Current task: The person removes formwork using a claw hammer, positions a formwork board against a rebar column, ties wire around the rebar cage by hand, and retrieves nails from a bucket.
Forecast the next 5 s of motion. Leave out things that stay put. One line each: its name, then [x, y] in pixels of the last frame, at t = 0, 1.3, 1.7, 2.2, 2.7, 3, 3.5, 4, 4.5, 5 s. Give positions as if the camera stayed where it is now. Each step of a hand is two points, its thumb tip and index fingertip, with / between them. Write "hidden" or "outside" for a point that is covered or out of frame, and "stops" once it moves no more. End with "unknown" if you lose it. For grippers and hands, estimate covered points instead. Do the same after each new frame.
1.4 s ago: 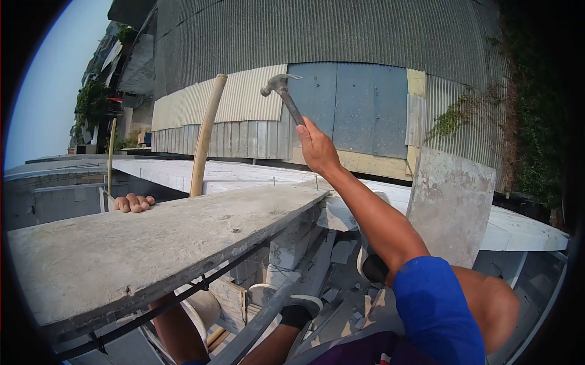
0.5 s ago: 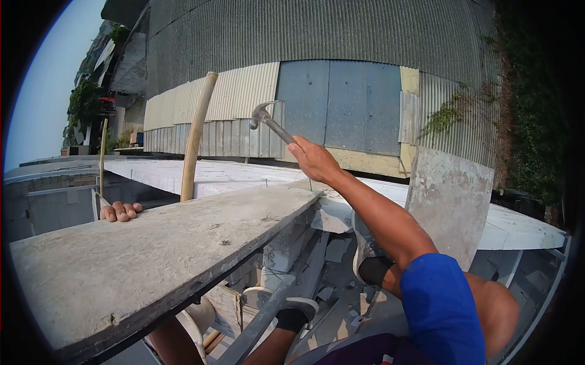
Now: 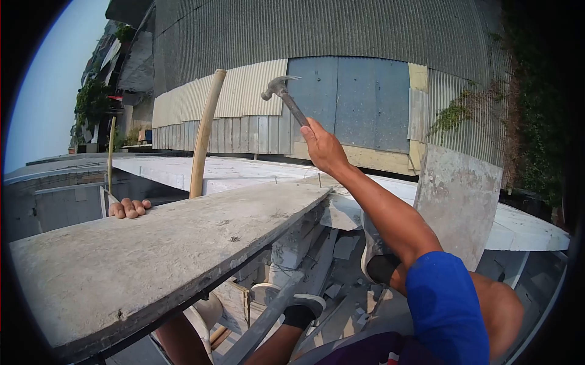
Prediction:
claw hammer: [292, 105] [284, 157] [290, 168] [288, 165] [282, 162] [278, 143] [326, 140] [337, 150] [326, 167] [324, 174]
cement-stained formwork board: [169, 250] [168, 249] [168, 250] [169, 249] [170, 248] [169, 248] [163, 231] [156, 223] stops
left hand: [111, 226]/[121, 219] [111, 225]/[122, 221] [112, 223]/[122, 219] [111, 228]/[121, 221] [113, 230]/[120, 218] [112, 230]/[121, 219] [118, 213]/[127, 215] [114, 214]/[124, 212] [110, 217]/[123, 212] [109, 219]/[123, 216]
right hand: [305, 131]/[308, 127] [297, 159]/[304, 157] [301, 164]/[306, 160] [297, 172]/[302, 167] [291, 167]/[297, 162] [290, 159]/[297, 157] [335, 145]/[347, 155] [344, 159]/[355, 164] [332, 171]/[346, 175] [329, 177]/[341, 182]

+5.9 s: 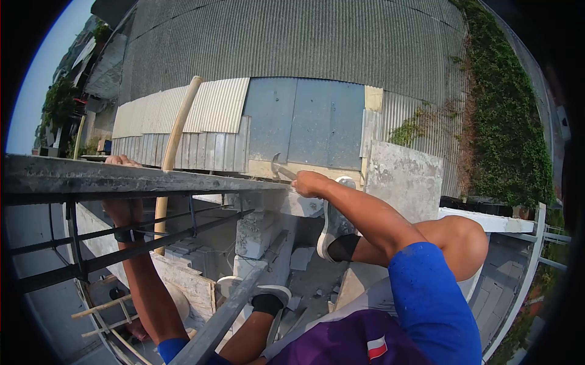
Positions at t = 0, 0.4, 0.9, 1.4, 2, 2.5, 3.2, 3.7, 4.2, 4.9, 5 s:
claw hammer: [288, 174] [294, 124] [292, 175] [294, 175] [290, 160] [298, 172] [408, 210] hidden hidden hidden hidden
cement-stained formwork board: [146, 180] [150, 187] [153, 187] [155, 190] [157, 191] [145, 169] [135, 122] [109, 92] hidden hidden hidden
left hand: [104, 171]/[118, 169] [106, 173]/[118, 171] [106, 174]/[118, 175] [107, 173]/[119, 172] [108, 172]/[119, 172] [98, 176]/[116, 167] [92, 171]/[110, 146] [90, 174]/[114, 135] [108, 164]/[130, 145] [89, 184]/[120, 144] [89, 189]/[119, 148]
right hand: [292, 173]/[301, 175] [294, 159]/[299, 161] [296, 173]/[303, 173] [300, 190]/[303, 188] [297, 179]/[302, 178] [300, 179]/[309, 185] [414, 238]/[418, 229] [386, 187]/[389, 163] unknown

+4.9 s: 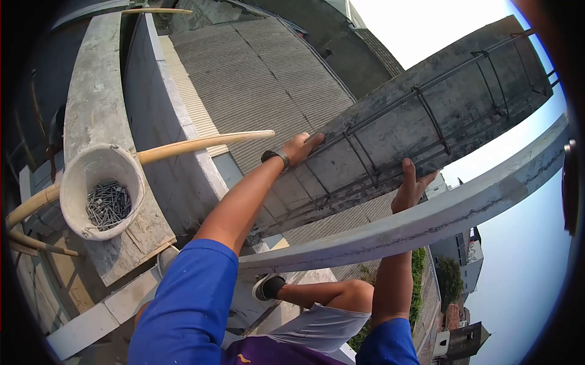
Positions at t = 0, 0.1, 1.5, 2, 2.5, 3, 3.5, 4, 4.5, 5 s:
cement-stained formwork board: [388, 141] [388, 140] [399, 133] [395, 134] [363, 151] [347, 160] [345, 161] [337, 150] [362, 178] [368, 175]
left hand: [323, 136]/[305, 134] [325, 140]/[305, 135] [324, 144]/[303, 136] [326, 144]/[306, 139] [325, 144]/[307, 140] [324, 144]/[307, 141] [306, 135]/[292, 144] [216, 226]/[201, 231] [222, 200]/[226, 203] [194, 196]/[194, 203]
right hand: [406, 160]/[435, 167] [406, 160]/[433, 164] [403, 164]/[434, 172] [403, 164]/[433, 171] [403, 161]/[425, 163] [397, 192]/[388, 176] [387, 190]/[376, 176] [385, 185]/[373, 173] [385, 187]/[371, 177] [385, 187]/[367, 178]

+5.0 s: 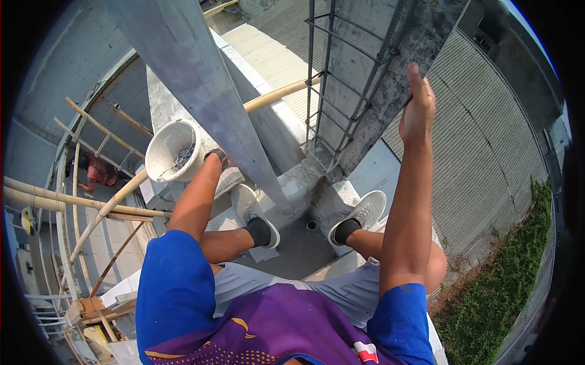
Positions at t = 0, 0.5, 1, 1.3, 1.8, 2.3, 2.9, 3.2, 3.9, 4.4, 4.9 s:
cement-stained formwork board: [388, 59] [378, 64] [395, 98] [351, 57] [362, 71] hidden hidden hidden [366, 41] [366, 42] [405, 74]
left hand: [247, 138]/[250, 144] [230, 153]/[232, 157] [211, 220]/[217, 219] [207, 218]/[214, 216] [210, 229]/[213, 226] [165, 201]/[168, 211] [127, 180]/[132, 182] [83, 179]/[88, 175] [82, 152]/[83, 147] [90, 143]/[91, 137] [50, 66]/[57, 51]
right hand: [413, 67]/[403, 68] [409, 66]/[415, 68] [418, 65]/[413, 62] stops

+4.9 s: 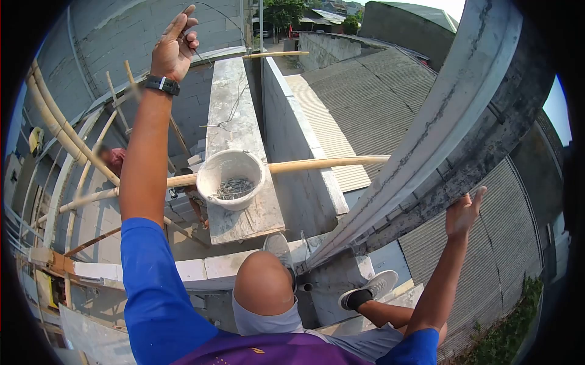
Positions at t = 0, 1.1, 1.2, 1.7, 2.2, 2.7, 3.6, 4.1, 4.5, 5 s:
cement-stained formwork board: [448, 182] [490, 127] [491, 127] [492, 124] [482, 127] [489, 147] [485, 157] stops
thin tie wire: [203, 50] hidden hidden hidden hidden [475, 254] [469, 234] [452, 253] [436, 276] [376, 221]
left hand: [181, 18]/[192, 10] [430, 86]/[432, 94] [430, 86]/[432, 93] [429, 87]/[434, 93] [429, 86]/[431, 92] [427, 90]/[429, 94] [409, 97]/[411, 105] [360, 135]/[363, 146] [369, 145]/[370, 157] [377, 172]/[379, 179]
right hand: [481, 189]/[455, 182] [453, 155]/[449, 149] [453, 150]/[449, 145] [442, 148]/[441, 144] [451, 174]/[452, 176] [477, 230]/[476, 237] [469, 234]/[467, 232] [464, 218]/[458, 221] [452, 245]/[446, 247] [401, 228]/[392, 227]

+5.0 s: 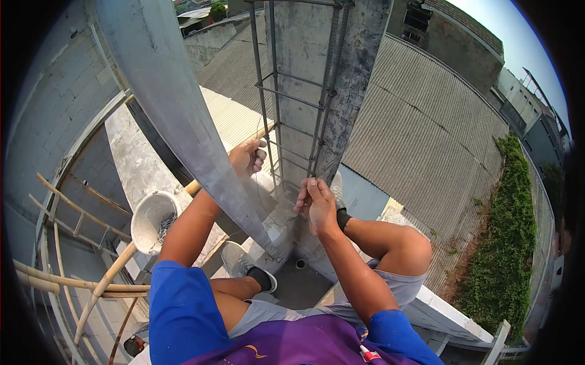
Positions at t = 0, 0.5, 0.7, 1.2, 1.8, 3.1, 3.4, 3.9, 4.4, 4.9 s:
thin tie wire: [283, 187] [292, 179] [294, 182] [286, 167] [287, 171] [300, 152] [274, 161] [272, 144] [295, 159] [302, 152]
left hand: [259, 141]/[265, 146] [282, 164]/[283, 174] [281, 160]/[282, 172] [286, 152]/[290, 164] [287, 162]/[282, 175] [287, 156]/[284, 167] [296, 171]/[294, 177] [291, 146]/[299, 151] [300, 169]/[299, 169] [291, 161]/[290, 154]
right hand: [312, 180]/[303, 184] [311, 174]/[298, 180] [317, 183]/[302, 185] [292, 164]/[287, 167] [291, 176]/[292, 172] [319, 157]/[322, 158] [290, 158]/[290, 155] [288, 160]/[292, 158] [261, 183]/[264, 178] [305, 181]/[307, 183]

